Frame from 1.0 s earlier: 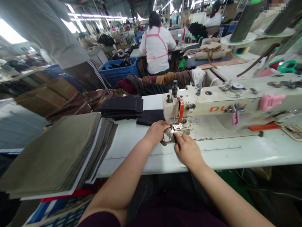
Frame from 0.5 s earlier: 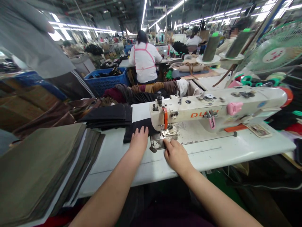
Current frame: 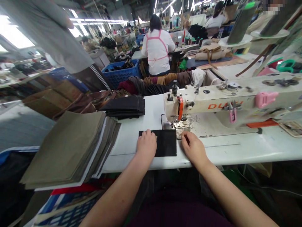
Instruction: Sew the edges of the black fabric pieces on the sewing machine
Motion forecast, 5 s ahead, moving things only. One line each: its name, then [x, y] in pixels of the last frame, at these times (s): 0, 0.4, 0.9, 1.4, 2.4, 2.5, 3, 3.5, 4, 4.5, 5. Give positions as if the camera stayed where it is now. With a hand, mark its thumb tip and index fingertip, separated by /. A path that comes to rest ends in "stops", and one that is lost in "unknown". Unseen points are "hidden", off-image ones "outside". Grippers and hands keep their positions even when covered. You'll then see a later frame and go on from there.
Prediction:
folded black fabric piece: [158, 143] [158, 142] [158, 143] [157, 143] [157, 142] [157, 142] [157, 141] [157, 141] [157, 133] [156, 122] [156, 120]
left hand: [155, 137]/[153, 138] [156, 143]/[153, 132] [157, 145]/[152, 132] [160, 143]/[153, 131] [172, 139]/[176, 131] [173, 139]/[176, 131] [172, 138]/[175, 130] [171, 137]/[175, 129] [171, 145]/[175, 140] [168, 134]/[173, 129] [163, 122]/[168, 120]
right hand: [183, 137]/[181, 136] [176, 143]/[177, 144] [175, 145]/[179, 148] [175, 145]/[178, 144] [177, 144]/[179, 141] [177, 144]/[179, 140] [178, 142]/[178, 137] [177, 142]/[176, 134] [177, 139]/[176, 131] stops

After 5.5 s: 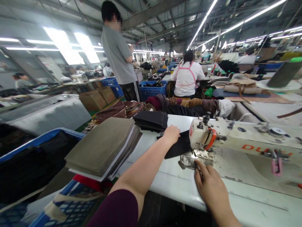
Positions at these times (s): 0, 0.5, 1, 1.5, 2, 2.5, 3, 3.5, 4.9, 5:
folded black fabric piece: [176, 144] [153, 115] [152, 117] stops
olive and black fabric piece: [103, 143] [103, 143] [103, 143] [103, 142] [100, 142] [159, 175] [167, 168] stops
left hand: [180, 136]/[178, 136] [147, 116]/[147, 116] [134, 143]/[132, 136] [105, 149]/[104, 150] [103, 143]/[102, 145] [156, 175]/[162, 175] [146, 175]/[151, 172] [159, 159]/[160, 153] [179, 164]/[186, 161] [179, 170]/[187, 164]
right hand: [198, 170]/[197, 160] [197, 171]/[197, 160] [198, 171]/[197, 161] [197, 172]/[197, 161] [189, 172]/[190, 161] [180, 180]/[171, 174] [186, 184]/[184, 191] [186, 183]/[187, 188] [188, 178]/[186, 166] [188, 179]/[186, 167]

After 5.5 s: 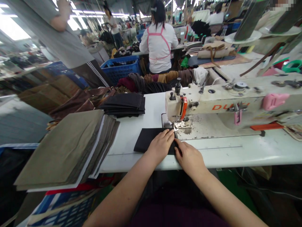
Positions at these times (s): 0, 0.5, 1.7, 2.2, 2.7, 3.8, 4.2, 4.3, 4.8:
olive and black fabric piece: [156, 141] [157, 137] [157, 128] [157, 120] [156, 116] [144, 139] [155, 145] stops
left hand: [170, 142]/[175, 135] [172, 138]/[175, 132] [169, 144]/[174, 138] [167, 134]/[172, 129] [167, 129]/[172, 125] [146, 135]/[147, 134] [151, 138]/[149, 137] [150, 139]/[148, 133] [155, 146]/[147, 132]
right hand: [178, 148]/[175, 139] [178, 144]/[177, 136] [178, 142]/[176, 134] [179, 141]/[176, 130] [179, 140]/[177, 130] [180, 139]/[178, 132] [178, 142]/[178, 142] [176, 143]/[176, 143] [172, 149]/[178, 152]

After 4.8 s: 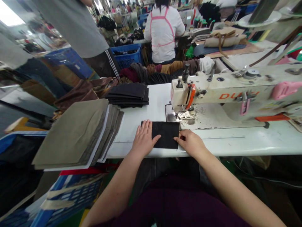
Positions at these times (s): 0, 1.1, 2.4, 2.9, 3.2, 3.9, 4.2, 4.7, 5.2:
olive and black fabric piece: [160, 134] [161, 135] [162, 130] [162, 129] [162, 125] [160, 111] [161, 110] [161, 109] [159, 110]
left hand: [159, 135]/[152, 122] [176, 133]/[180, 125] [176, 128]/[180, 120] [174, 129]/[179, 123] [176, 138]/[180, 133] [172, 124]/[178, 120] [172, 122]/[177, 118] [163, 107]/[167, 101] [156, 101]/[157, 103]
right hand: [176, 138]/[181, 142] [179, 135]/[184, 132] [182, 132]/[182, 125] [181, 132]/[181, 124] stops

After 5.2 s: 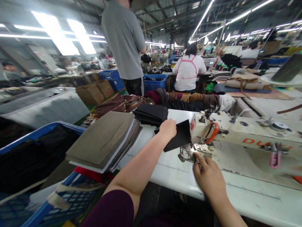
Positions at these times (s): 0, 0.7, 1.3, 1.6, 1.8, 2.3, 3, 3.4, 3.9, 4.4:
olive and black fabric piece: [176, 135] [152, 112] stops
olive and black fabric piece: [103, 137] [103, 137] [107, 135] [108, 134] [109, 135] [98, 130] [166, 169] [171, 174] [169, 176] [170, 163]
left hand: [174, 126]/[175, 128] [149, 121]/[145, 119] [108, 142]/[108, 143] [109, 144]/[109, 141] [107, 144]/[107, 144] [95, 130]/[97, 131] [154, 165]/[160, 165] [141, 178]/[156, 164] [148, 178]/[159, 175] [153, 159]/[149, 166]
right hand: [197, 163]/[196, 153] [197, 163]/[196, 153] [196, 164]/[196, 154] [196, 164]/[196, 153] [196, 163]/[197, 154] [194, 164]/[194, 155] [179, 175]/[174, 170] [196, 183]/[188, 177] [196, 185]/[186, 180] [190, 174]/[191, 182]

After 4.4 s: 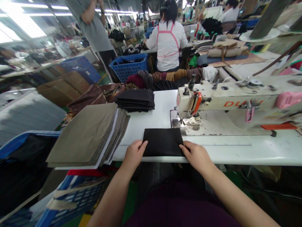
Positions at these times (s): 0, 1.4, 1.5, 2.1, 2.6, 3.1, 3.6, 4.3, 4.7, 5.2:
olive and black fabric piece: [163, 142] [167, 141] [167, 141] [164, 141] [164, 137] [165, 131] [165, 131] [166, 127] [166, 121] [165, 114]
left hand: [146, 142]/[143, 149] [173, 131]/[171, 131] [173, 131]/[171, 131] [176, 132]/[178, 132] [177, 137]/[181, 131] [179, 132]/[183, 126] [179, 131]/[183, 125] [180, 140]/[183, 135] [177, 138]/[182, 132] [176, 129]/[181, 124]
right hand: [181, 146]/[184, 152] [184, 145]/[183, 137] [184, 145]/[182, 137] [183, 145]/[181, 137] [185, 143]/[183, 135] [186, 137]/[184, 130] [186, 138]/[185, 131] [186, 137]/[184, 131] [187, 136]/[184, 130] [187, 135]/[184, 125]

